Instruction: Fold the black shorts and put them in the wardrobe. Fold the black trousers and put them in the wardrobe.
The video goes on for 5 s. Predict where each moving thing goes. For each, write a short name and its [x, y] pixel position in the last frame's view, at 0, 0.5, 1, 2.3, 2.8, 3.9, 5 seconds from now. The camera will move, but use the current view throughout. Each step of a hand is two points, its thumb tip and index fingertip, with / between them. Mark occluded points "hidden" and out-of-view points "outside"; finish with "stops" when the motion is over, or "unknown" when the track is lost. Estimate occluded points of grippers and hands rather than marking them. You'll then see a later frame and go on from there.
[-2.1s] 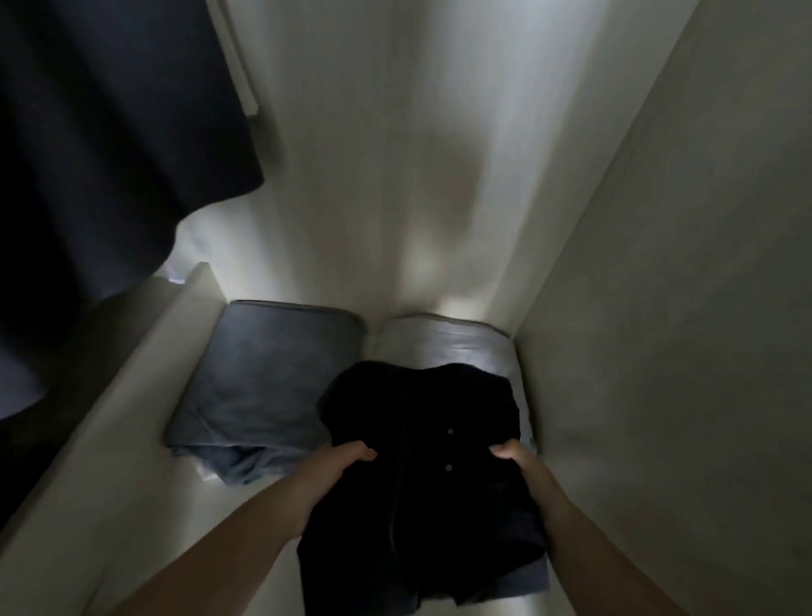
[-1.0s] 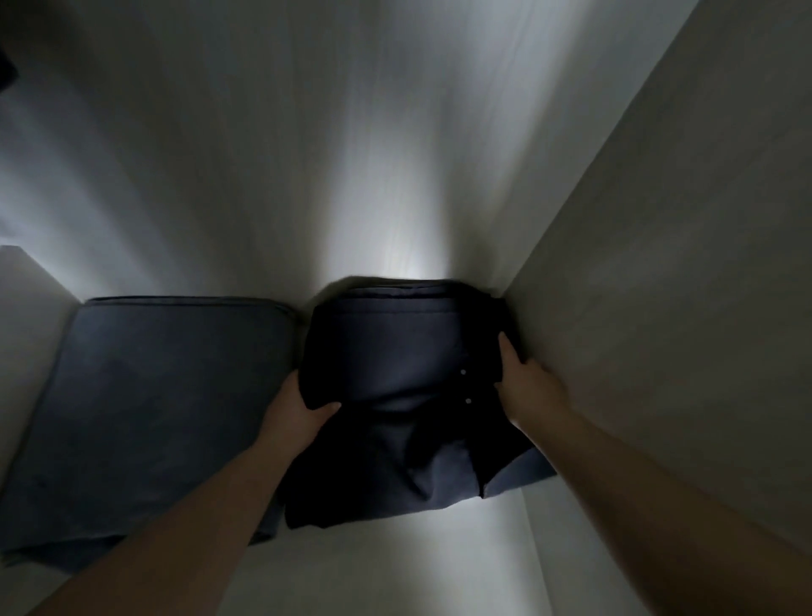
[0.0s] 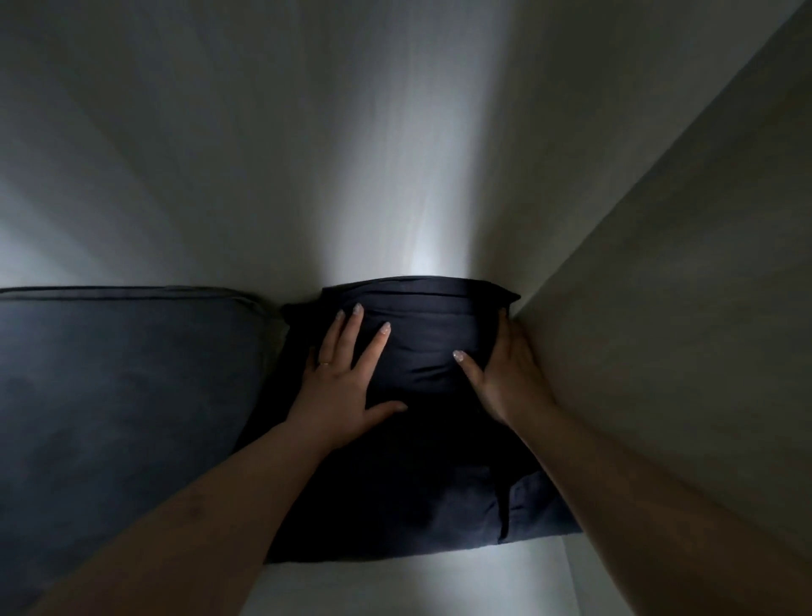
black shorts: [416, 422] [384, 455] [384, 455] hidden hidden hidden hidden
left hand: [405, 405]/[380, 320] [266, 472]/[268, 462] unknown
right hand: [455, 351]/[506, 310] [418, 429]/[400, 423] unknown

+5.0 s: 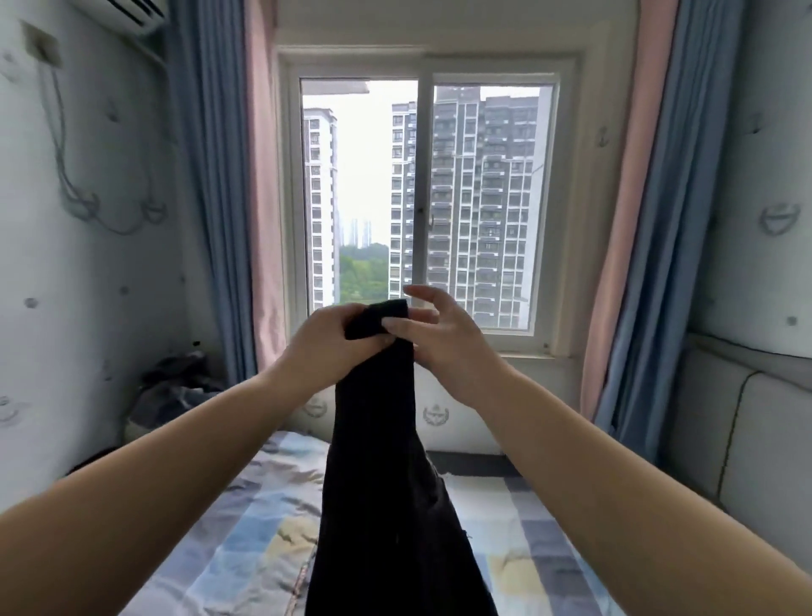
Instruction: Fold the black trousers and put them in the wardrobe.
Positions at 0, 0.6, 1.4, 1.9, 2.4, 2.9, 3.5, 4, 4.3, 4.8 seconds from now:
black trousers: [378, 483] [341, 479] [304, 467] [401, 336] [401, 355] outside outside outside outside outside
left hand: [396, 337]/[390, 321] [352, 292]/[341, 292] [205, 278]/[183, 276] [290, 208]/[288, 219] [267, 324]/[279, 319] outside outside outside outside outside
right hand: [382, 329]/[397, 292] [397, 436]/[408, 419] [458, 390]/[439, 380] [563, 161]/[557, 148] [482, 146]/[470, 136] [320, 451]/[305, 448] [90, 589]/[105, 573] outside outside outside

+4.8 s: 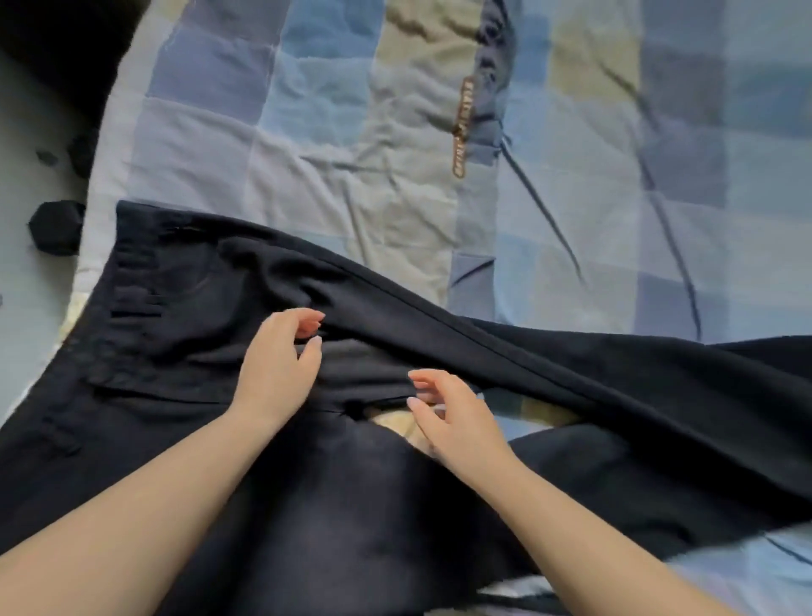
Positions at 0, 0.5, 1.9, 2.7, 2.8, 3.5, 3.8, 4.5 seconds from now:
black trousers: [381, 375] [381, 375] [697, 333] [734, 387] [720, 404] [615, 445] [727, 491] [719, 418]
left hand: [313, 340]/[321, 316] [757, 462]/[770, 448] outside outside outside outside outside outside
right hand: [409, 400]/[404, 375] outside outside outside outside outside outside outside

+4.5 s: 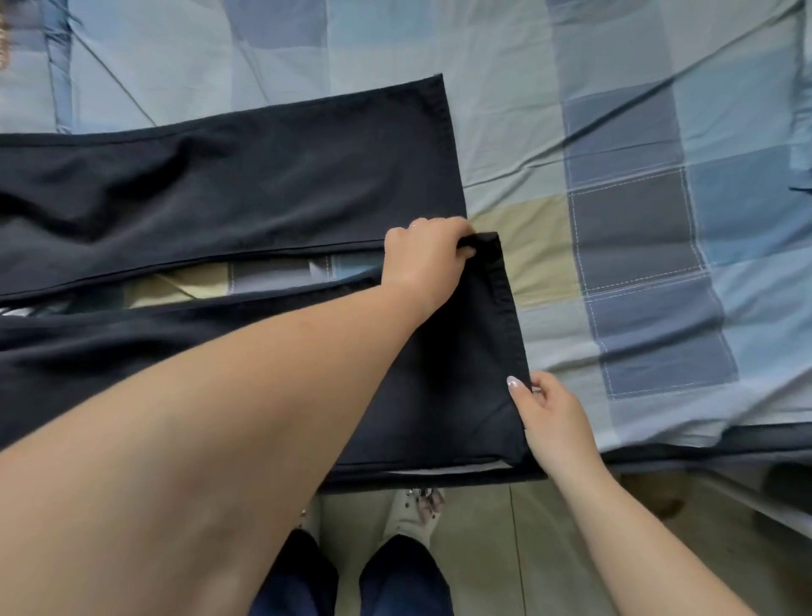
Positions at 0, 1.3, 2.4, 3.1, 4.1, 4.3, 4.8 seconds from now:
black trousers: [152, 241] outside outside [99, 246] [165, 237] [165, 237] [185, 235]
left hand: [465, 238]/[471, 230] outside outside outside outside [108, 275]/[105, 272] [307, 336]/[305, 341]
right hand: [511, 375]/[505, 380] outside outside outside [127, 216]/[91, 218] [303, 255]/[274, 253] [402, 375]/[379, 326]

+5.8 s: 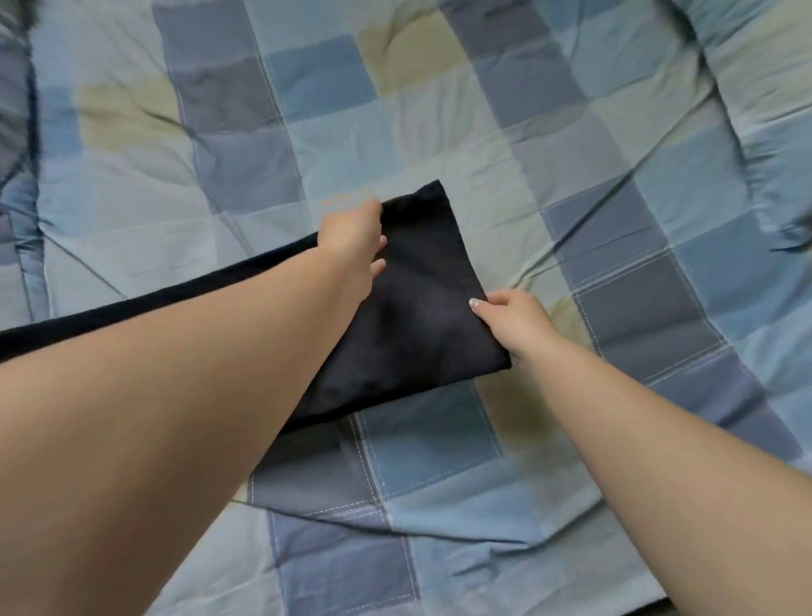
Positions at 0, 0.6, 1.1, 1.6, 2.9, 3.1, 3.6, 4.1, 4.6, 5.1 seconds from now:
black trousers: [362, 337] [205, 367] [232, 387] [264, 352] [275, 365] [286, 371] [283, 343] [267, 446] [254, 385] [319, 366]
left hand: [376, 209]/[381, 209] [272, 396]/[256, 417] [250, 449]/[247, 459] [60, 518]/[19, 532] outside outside outside outside outside [344, 455]/[335, 378]
right hand: [469, 298]/[467, 306] [471, 346]/[473, 340] [528, 359]/[544, 356] [130, 487]/[125, 512] outside outside outside outside outside/[2, 390] [393, 291]/[364, 268]

